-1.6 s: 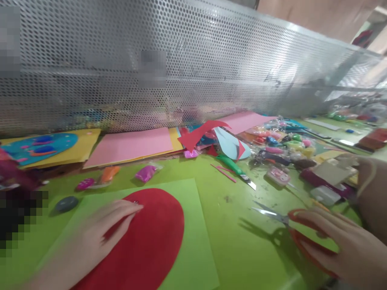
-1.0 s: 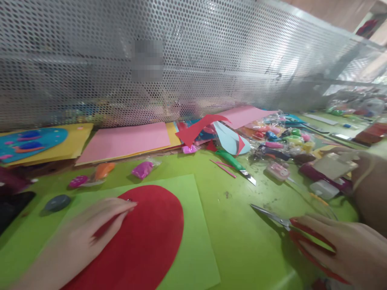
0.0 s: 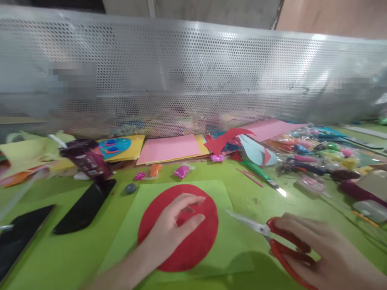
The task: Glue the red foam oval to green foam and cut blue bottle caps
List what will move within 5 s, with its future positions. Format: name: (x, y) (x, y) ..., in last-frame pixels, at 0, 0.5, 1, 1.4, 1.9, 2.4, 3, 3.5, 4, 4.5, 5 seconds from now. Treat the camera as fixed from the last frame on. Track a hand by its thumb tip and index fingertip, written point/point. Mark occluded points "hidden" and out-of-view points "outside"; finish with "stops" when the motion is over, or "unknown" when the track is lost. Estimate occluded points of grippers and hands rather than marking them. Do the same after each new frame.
red-handled scissors: (269, 233) (246, 243) (240, 220) (223, 175) (220, 175) (219, 175) (224, 167) (246, 183) (248, 187) stops
left hand: (201, 215)/(205, 203) (209, 229)/(210, 231) (194, 208)/(196, 214) (189, 202)/(192, 205) (187, 202)/(191, 206) (186, 201)/(189, 205) (188, 209)/(187, 217) (185, 208)/(185, 213) (188, 216)/(186, 225) stops
right hand: (279, 239)/(270, 228) (259, 247)/(254, 241) (251, 224)/(248, 215) (224, 177)/(227, 172) (223, 172)/(221, 170) (228, 179)/(228, 178) (230, 174)/(231, 168) (254, 183)/(246, 182) (258, 185)/(248, 186) (258, 189)/(253, 187) (261, 187)/(254, 187)

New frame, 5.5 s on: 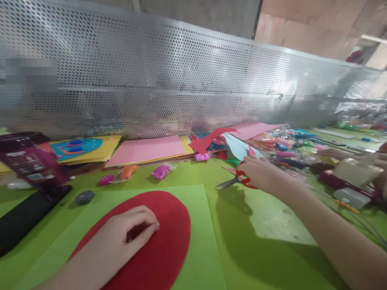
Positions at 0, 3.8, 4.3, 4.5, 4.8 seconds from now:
red-handled scissors: (237, 180) hidden (248, 191) (247, 194) (246, 197)

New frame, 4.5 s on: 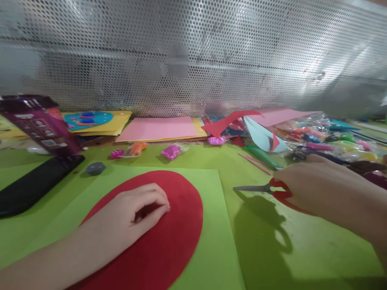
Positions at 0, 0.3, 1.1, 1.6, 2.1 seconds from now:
red-handled scissors: (270, 188) (269, 191) (264, 202) (265, 195) (266, 188)

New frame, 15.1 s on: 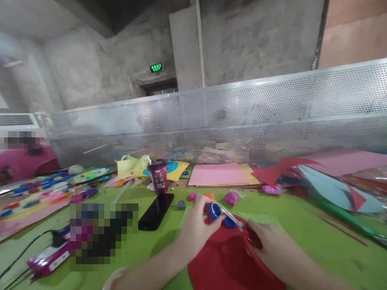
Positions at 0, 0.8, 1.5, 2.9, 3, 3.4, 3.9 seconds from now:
red-handled scissors: (243, 229) (242, 229) (244, 234) (245, 235) stops
right hand: (250, 237)/(250, 240) (249, 239)/(248, 242) (244, 239)/(247, 247) (246, 243)/(247, 251) (244, 245)/(249, 255) (243, 252)/(250, 261) (238, 246)/(251, 255)

